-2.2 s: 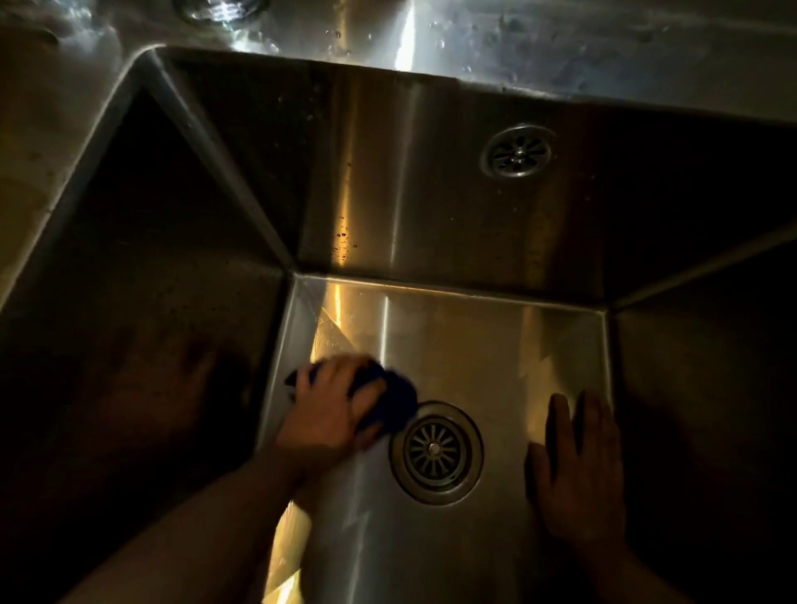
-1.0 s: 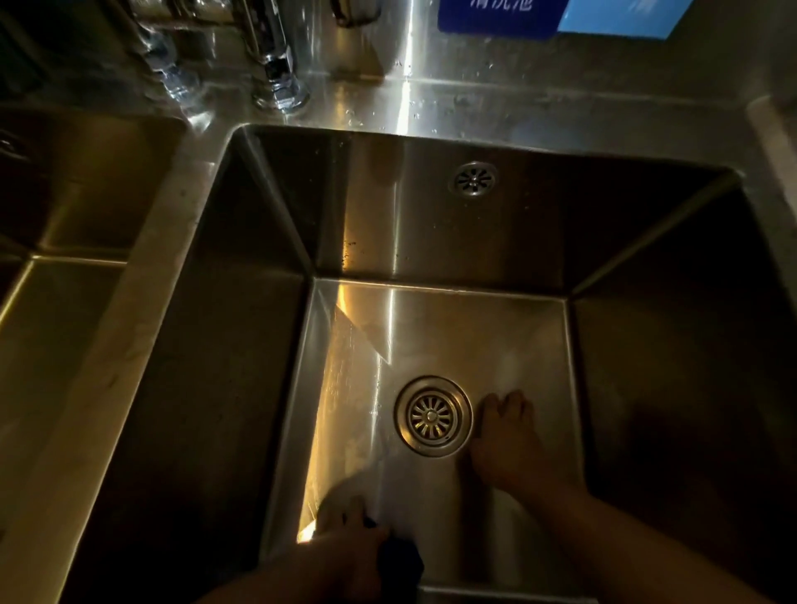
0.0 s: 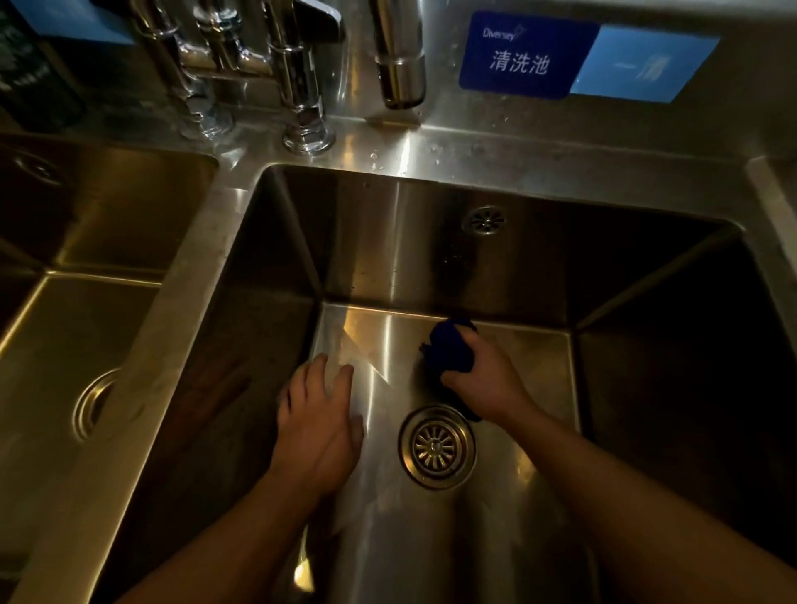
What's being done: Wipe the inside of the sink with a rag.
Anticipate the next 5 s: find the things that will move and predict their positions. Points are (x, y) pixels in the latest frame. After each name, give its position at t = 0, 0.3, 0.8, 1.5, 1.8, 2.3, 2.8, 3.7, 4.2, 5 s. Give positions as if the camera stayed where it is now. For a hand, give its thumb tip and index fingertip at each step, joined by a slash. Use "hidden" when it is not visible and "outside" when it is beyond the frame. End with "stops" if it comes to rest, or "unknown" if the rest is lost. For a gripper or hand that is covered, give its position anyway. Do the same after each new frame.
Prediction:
dark blue rag: (450, 355) (491, 356) (520, 406) (375, 336) (377, 327) (368, 421) (369, 546) (382, 323) (385, 326) (353, 598)
left hand: (362, 404)/(349, 354) (375, 415)/(360, 368) (370, 425)/(358, 387) (383, 358)/(382, 314) (379, 350)/(383, 316) (363, 471)/(388, 427) (351, 583)/(381, 548) (368, 343)/(381, 319) (373, 348)/(383, 310) outside/(361, 602)
right hand: (437, 376)/(446, 325) (473, 399)/(491, 330) (494, 444)/(512, 396) (466, 417)/(482, 377) (496, 407)/(509, 371) (515, 425)/(530, 388) (506, 432)/(516, 399) (507, 413)/(507, 393) (502, 412)/(507, 390) (506, 443)/(505, 416)

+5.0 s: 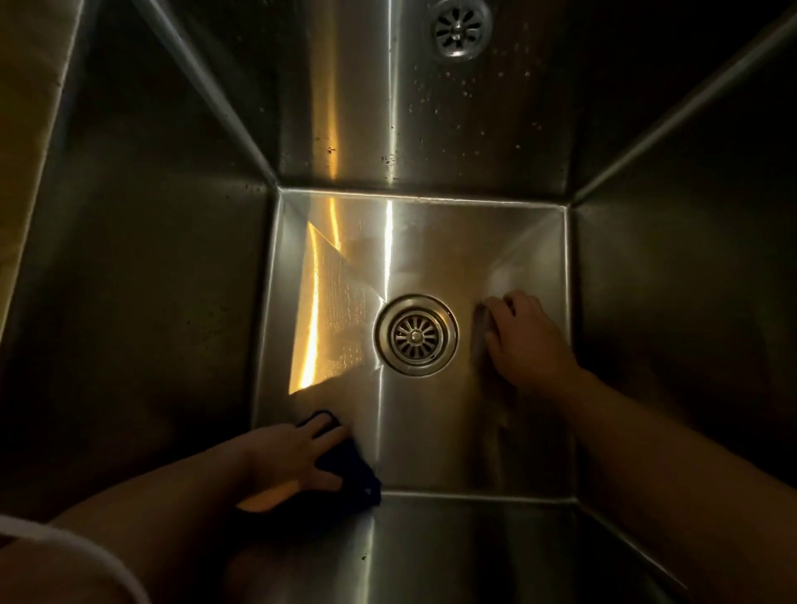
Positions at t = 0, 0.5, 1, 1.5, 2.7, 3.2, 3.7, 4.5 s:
dark blue rag: (339, 473) (395, 460) (471, 439) (331, 449) (348, 319) (368, 450) (413, 336) (440, 238)
left hand: (300, 481)/(346, 476) (359, 470)/(405, 470) (450, 464)/(475, 447) (315, 474)/(347, 475) (330, 354)/(338, 315) (354, 478)/(376, 432) (366, 320)/(359, 270) (304, 308)/(294, 281)
right hand: (488, 327)/(488, 301) (480, 324)/(481, 299) (518, 324)/(534, 284) (490, 324)/(501, 282) (480, 324)/(495, 281) (397, 359)/(405, 380) (409, 355)/(409, 304) (434, 253)/(468, 203)

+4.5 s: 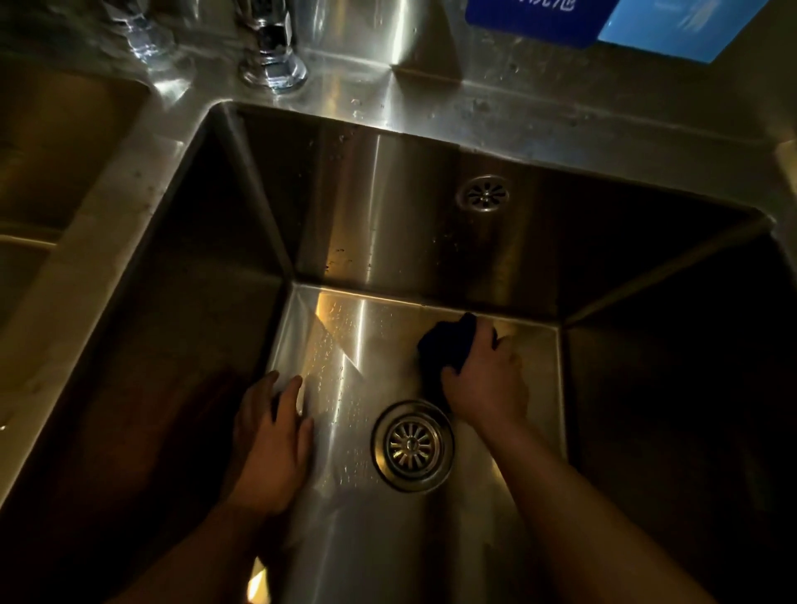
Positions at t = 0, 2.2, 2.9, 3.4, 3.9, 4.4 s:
dark blue rag: (447, 351) hidden (339, 307) (298, 571) (304, 592) (407, 428)
left hand: (305, 411)/(296, 379) (337, 498)/(339, 490) (323, 324)/(326, 281) (274, 584)/(308, 527) (283, 602)/(322, 505) (387, 468)/(407, 394)
right hand: (441, 366)/(474, 322) (453, 438)/(456, 400) (471, 422)/(475, 386) (462, 433)/(467, 398) (446, 440)/(439, 420) (393, 410)/(399, 386)

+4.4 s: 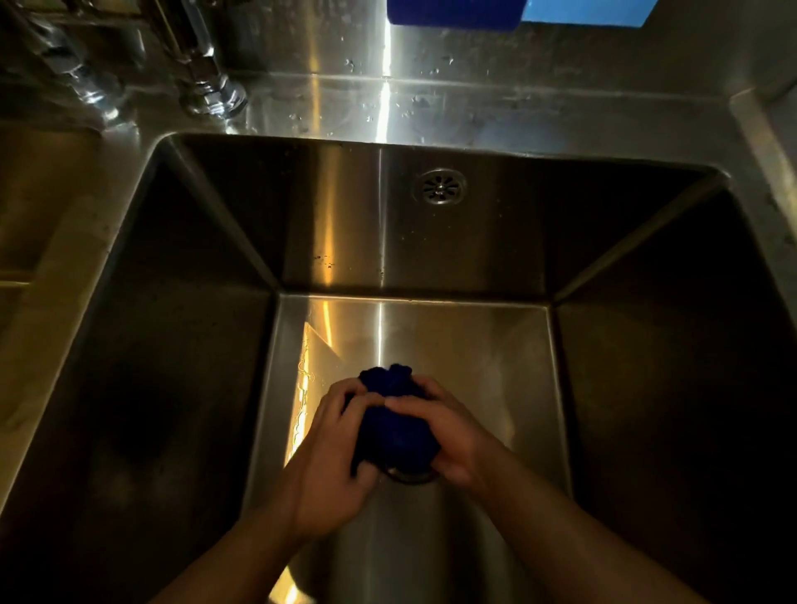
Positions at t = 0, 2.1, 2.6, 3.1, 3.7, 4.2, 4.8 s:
dark blue rag: (396, 421) hidden hidden outside hidden hidden hidden

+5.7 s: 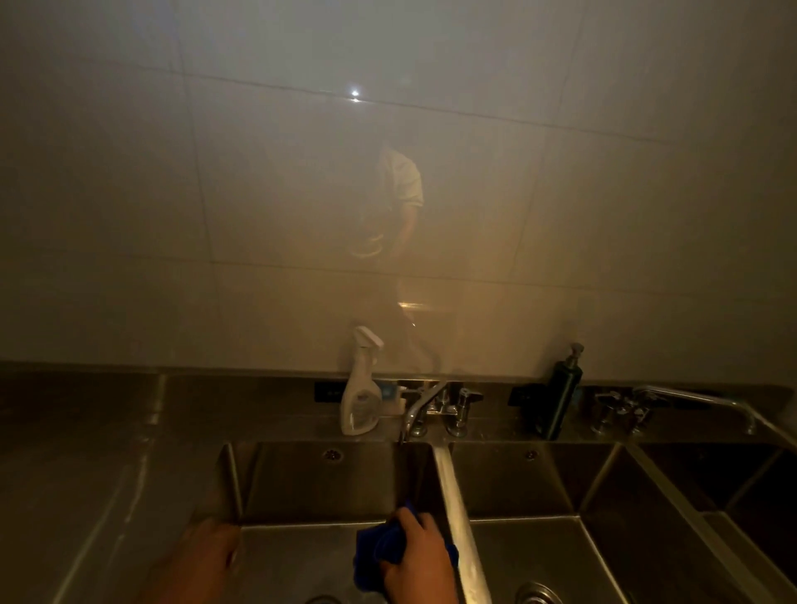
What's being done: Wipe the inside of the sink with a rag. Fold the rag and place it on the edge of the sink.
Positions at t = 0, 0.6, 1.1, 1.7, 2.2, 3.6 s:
dark blue rag: (389, 553) (82, 577) (57, 572) outside (20, 483) outside
left hand: (248, 549)/(249, 536) (80, 517)/(91, 520) outside/(10, 568) (53, 576)/(57, 568) outside outside
right hand: (380, 555)/(383, 514) (69, 575)/(94, 533) outside/(37, 548) (136, 550)/(146, 543) (105, 434)/(100, 424) (2, 379)/(75, 407)

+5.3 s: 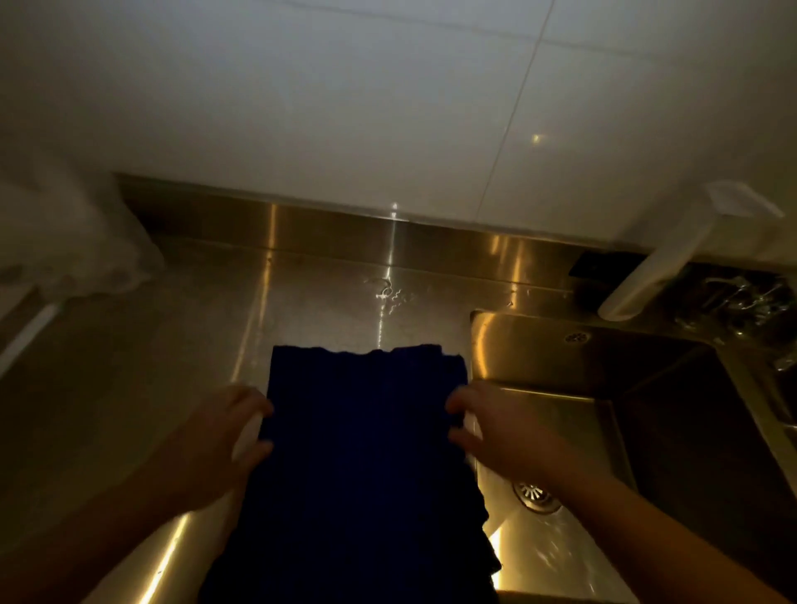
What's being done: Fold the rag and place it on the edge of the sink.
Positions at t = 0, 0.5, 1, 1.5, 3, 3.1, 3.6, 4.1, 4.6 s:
dark blue rag: (359, 479) (362, 461) (364, 456) (364, 430) (363, 486) (363, 483) (351, 475) (351, 484) (344, 483)
left hand: (271, 456)/(281, 423) (291, 362)/(282, 357) (303, 356)/(302, 352) (294, 311)/(296, 301) (298, 516)/(289, 504) (318, 548)/(314, 528) (310, 552)/(317, 510) outside/(323, 518) (261, 549)/(272, 535)
right hand: (446, 430)/(441, 406) (447, 352)/(445, 349) (444, 361)/(452, 354) (451, 319)/(448, 313) (422, 379)/(428, 373) (382, 364)/(388, 351) (382, 522)/(400, 523) outside/(384, 593) (341, 602)/(358, 588)

